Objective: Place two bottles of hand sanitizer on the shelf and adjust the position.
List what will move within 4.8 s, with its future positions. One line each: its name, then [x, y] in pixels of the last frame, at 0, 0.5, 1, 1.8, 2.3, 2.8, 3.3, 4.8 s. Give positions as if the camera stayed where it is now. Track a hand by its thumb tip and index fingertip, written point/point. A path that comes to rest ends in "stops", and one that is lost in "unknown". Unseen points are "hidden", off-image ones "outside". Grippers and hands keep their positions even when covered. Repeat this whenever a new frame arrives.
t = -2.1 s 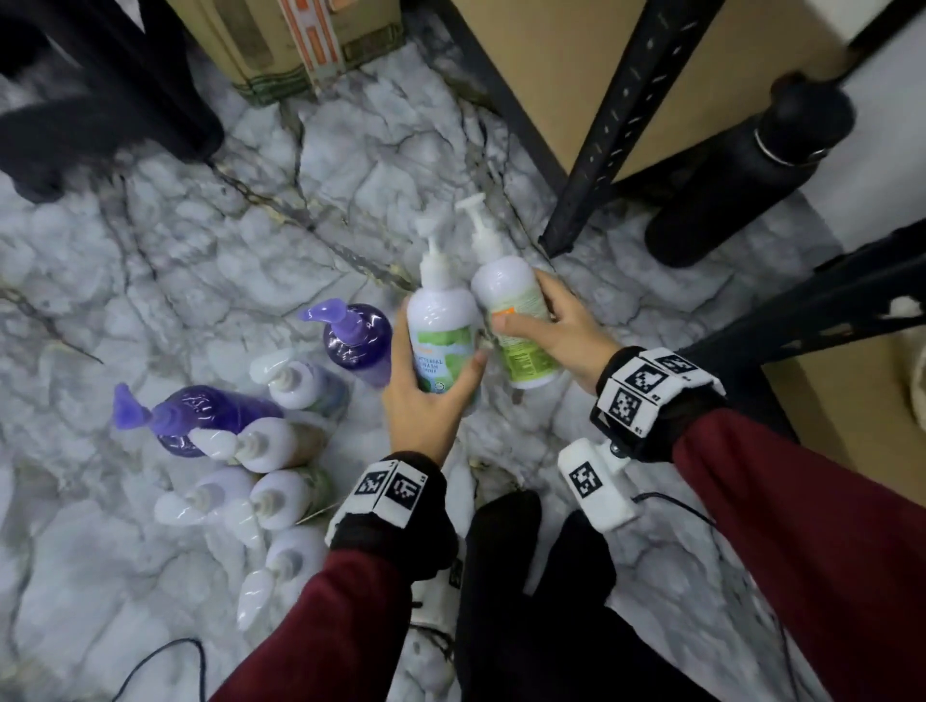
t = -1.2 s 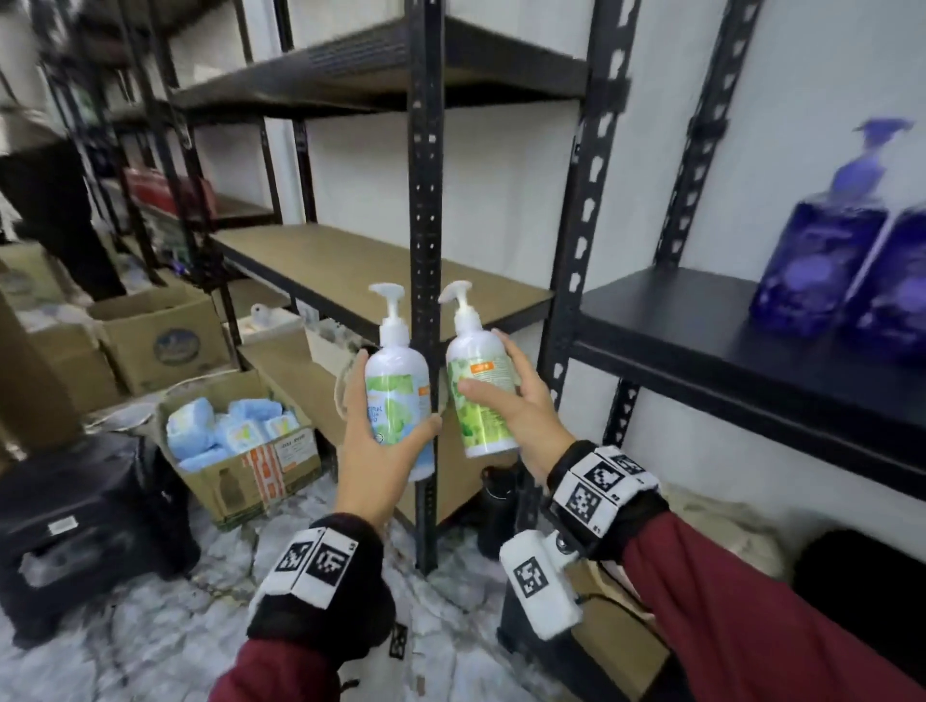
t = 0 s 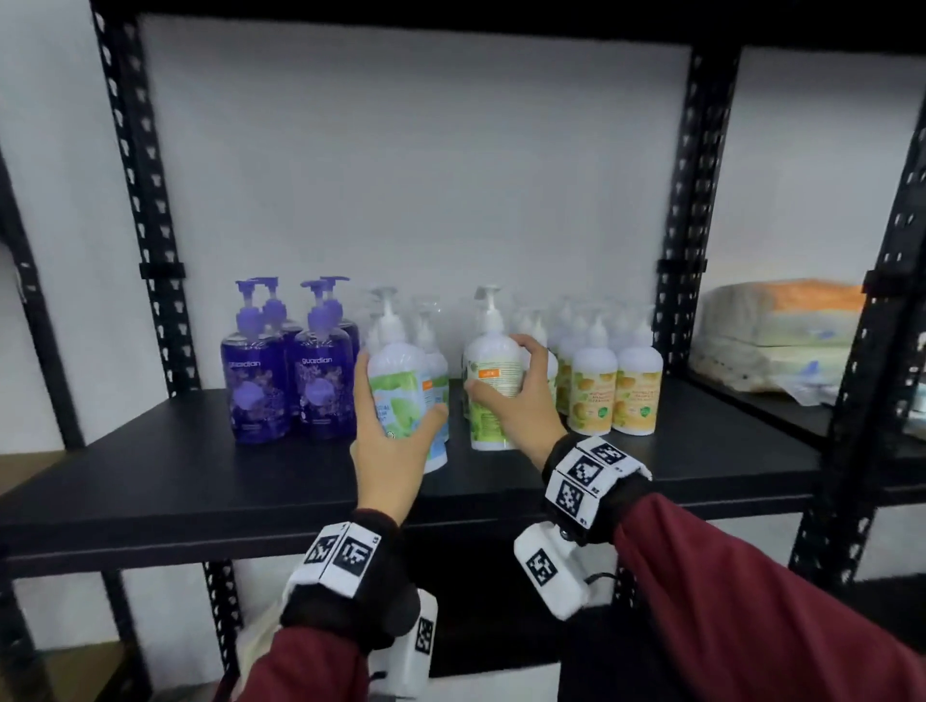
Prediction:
white pump bottle with blue label: [404, 398] [432, 395] [421, 397] stops
white pump bottle with green label: [495, 391] [490, 394] [491, 406] [492, 407] [486, 410] [498, 409] [491, 404] [489, 395]
left hand: [442, 405]/[367, 344] [466, 406]/[403, 343] [453, 404]/[388, 348] [454, 407]/[392, 350] [452, 406]/[390, 351] [453, 407]/[393, 352] stops
right hand: [467, 387]/[505, 341] [455, 394]/[497, 349] [463, 417]/[498, 358] [469, 421]/[496, 355] [462, 423]/[495, 360] [458, 420]/[504, 358] [462, 413]/[501, 351] [482, 396]/[506, 350]

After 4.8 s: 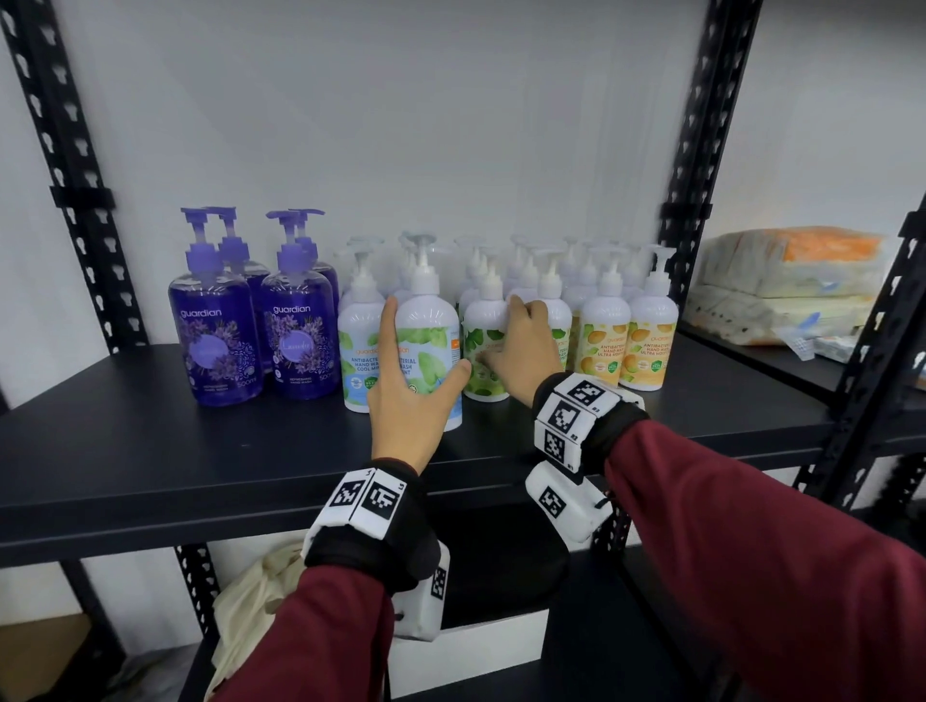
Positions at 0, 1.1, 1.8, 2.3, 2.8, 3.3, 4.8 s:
white pump bottle with green label: [554, 336] [537, 347] stops
right hand: [484, 350]/[510, 299] [519, 340]/[555, 296] unknown

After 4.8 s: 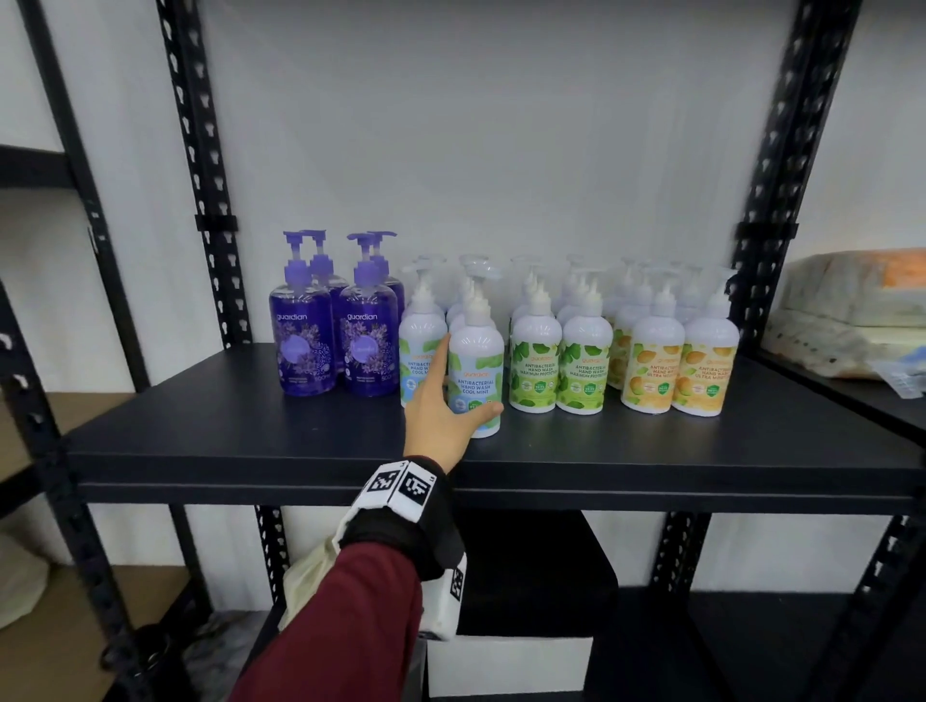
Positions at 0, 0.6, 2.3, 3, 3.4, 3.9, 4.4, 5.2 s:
purple pump bottle: hidden hidden outside outside outside outside outside [249, 364]
white pump bottle with green label: hidden hidden outside outside hidden hidden outside [96, 383]

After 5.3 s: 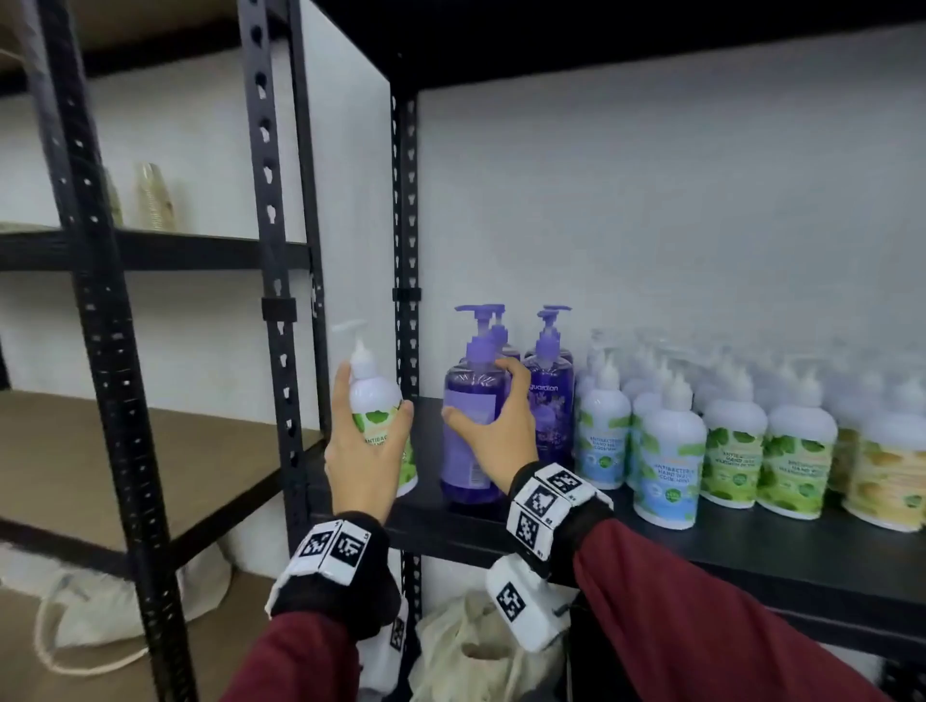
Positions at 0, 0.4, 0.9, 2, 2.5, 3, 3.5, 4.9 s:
white pump bottle with green label: [379, 427] [402, 425] stops
left hand: [407, 403]/[347, 360] [426, 408]/[376, 370] [426, 411]/[376, 372] stops
right hand: [443, 410]/[491, 360] [437, 423]/[494, 366] [444, 412]/[497, 365] [443, 421]/[488, 366] [461, 433]/[483, 364] [448, 425]/[500, 366] [457, 425]/[490, 361] [458, 438]/[492, 412]

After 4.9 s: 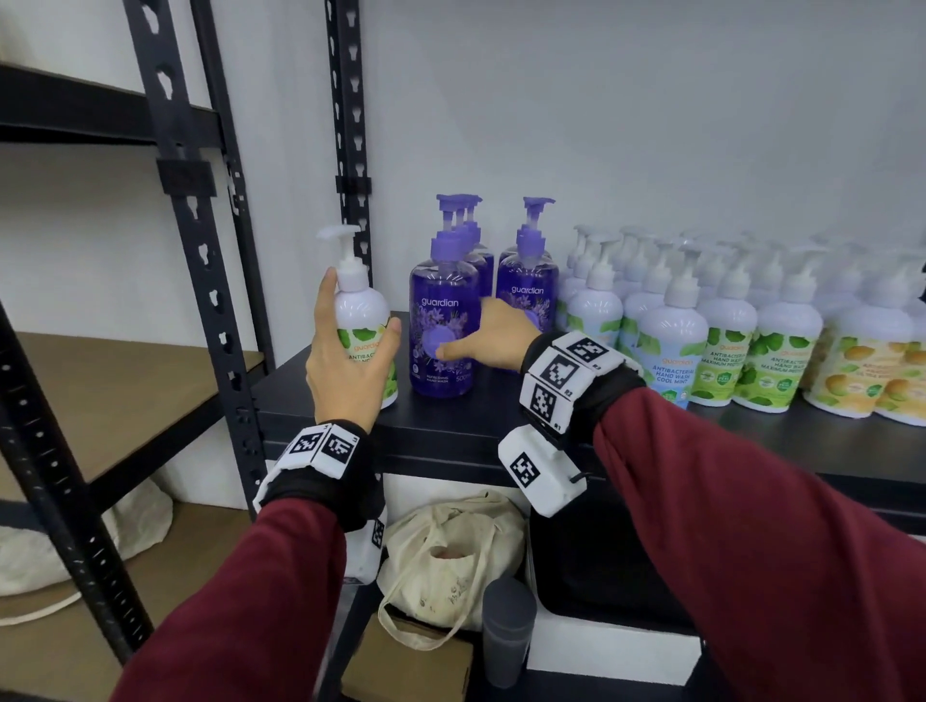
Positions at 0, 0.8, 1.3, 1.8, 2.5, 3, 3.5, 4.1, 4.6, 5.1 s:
white pump bottle with green label: [363, 339] hidden hidden hidden hidden hidden hidden [806, 377] [806, 377] hidden

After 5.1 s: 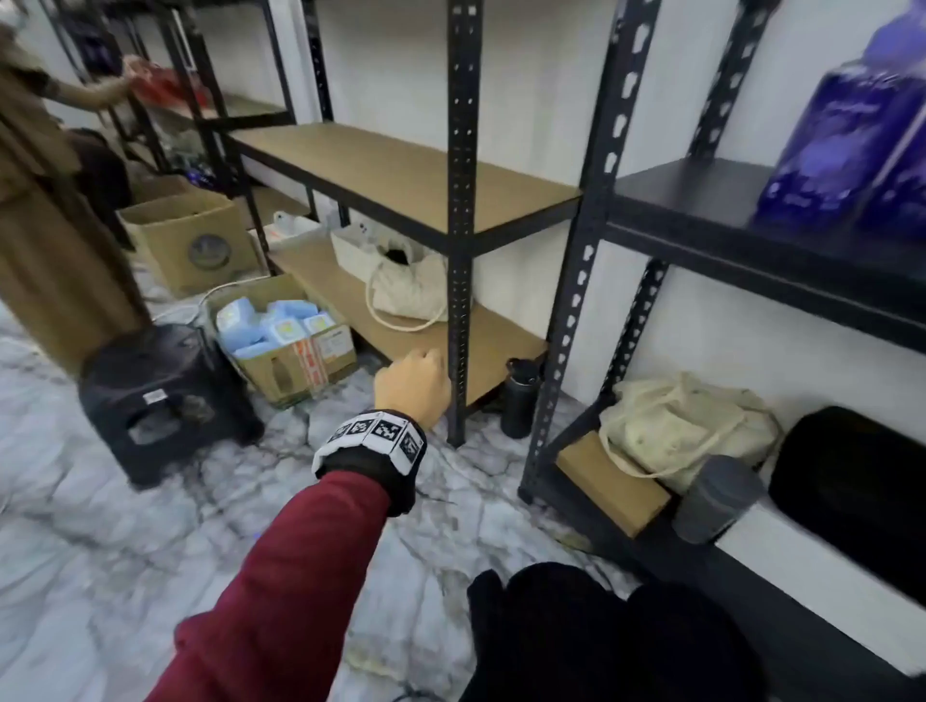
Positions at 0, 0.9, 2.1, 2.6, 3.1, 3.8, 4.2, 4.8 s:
white pump bottle with green label: hidden [321, 594] [334, 626] [362, 563] [367, 465] [406, 317] [486, 231] [846, 139]
white pump bottle with blue label: hidden [316, 504] [329, 546] [354, 508] [405, 447] [466, 335] [584, 246] outside

